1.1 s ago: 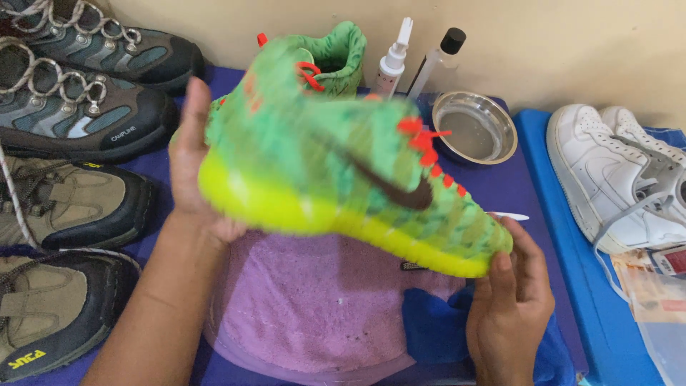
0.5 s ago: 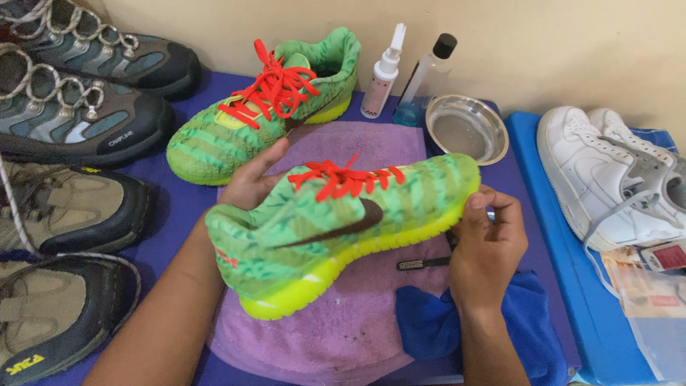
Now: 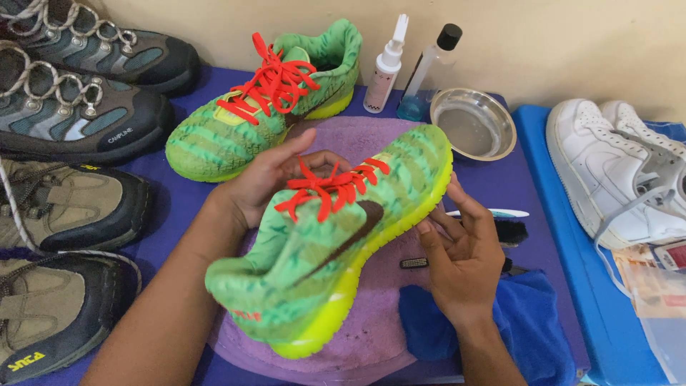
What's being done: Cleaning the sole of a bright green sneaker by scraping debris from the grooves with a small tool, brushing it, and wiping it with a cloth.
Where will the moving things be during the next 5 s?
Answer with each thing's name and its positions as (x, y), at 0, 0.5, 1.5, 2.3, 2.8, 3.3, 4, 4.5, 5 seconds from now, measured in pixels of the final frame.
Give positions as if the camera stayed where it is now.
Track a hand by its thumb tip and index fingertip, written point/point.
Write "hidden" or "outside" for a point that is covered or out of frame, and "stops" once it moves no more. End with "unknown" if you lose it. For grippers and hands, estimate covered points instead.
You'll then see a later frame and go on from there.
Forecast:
bright green sneaker with red laces: (332, 238) (324, 232) (312, 246) (308, 233) (320, 240) (333, 259) (332, 216) (329, 214) (325, 210)
white and blue toothbrush: (488, 213) (488, 213) (488, 213) (488, 213) (488, 213) (488, 213) (488, 213) (460, 210) (468, 209)
left hand: (314, 133)/(348, 170) (312, 129)/(359, 163) (311, 184)/(332, 159) (278, 188)/(301, 181) (277, 187)/(303, 187) (311, 146)/(348, 158) (299, 164)/(355, 144) (296, 161)/(341, 144) (296, 161)/(328, 151)
right hand: (421, 227)/(449, 191) (412, 256)/(443, 214) (454, 224)/(451, 216) (448, 227)/(440, 221) (359, 315)/(372, 251) (381, 274)/(374, 232) (369, 235)/(382, 209) (456, 222)/(447, 210) (471, 186)/(460, 182)

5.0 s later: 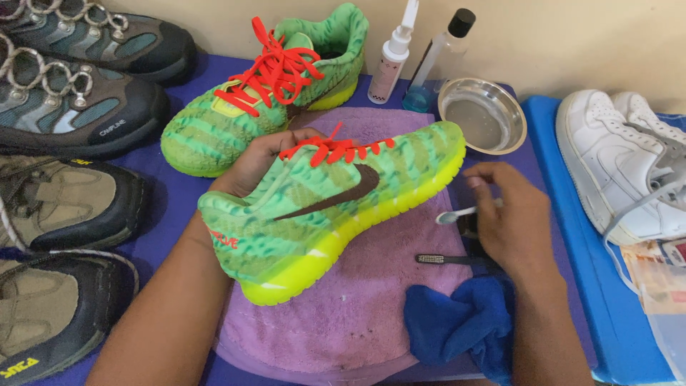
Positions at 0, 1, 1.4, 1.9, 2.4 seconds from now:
white and blue toothbrush: (482, 208) (503, 186) (504, 146) (498, 160) (488, 158)
left hand: (298, 155)/(331, 144) (296, 155)/(333, 138) (301, 157)/(336, 139) (301, 155)/(338, 137) (298, 159)/(303, 157)
right hand: (480, 181)/(468, 177) (493, 191)/(488, 178) (529, 167)/(505, 140) (503, 191)/(498, 152) (485, 192)/(491, 150)

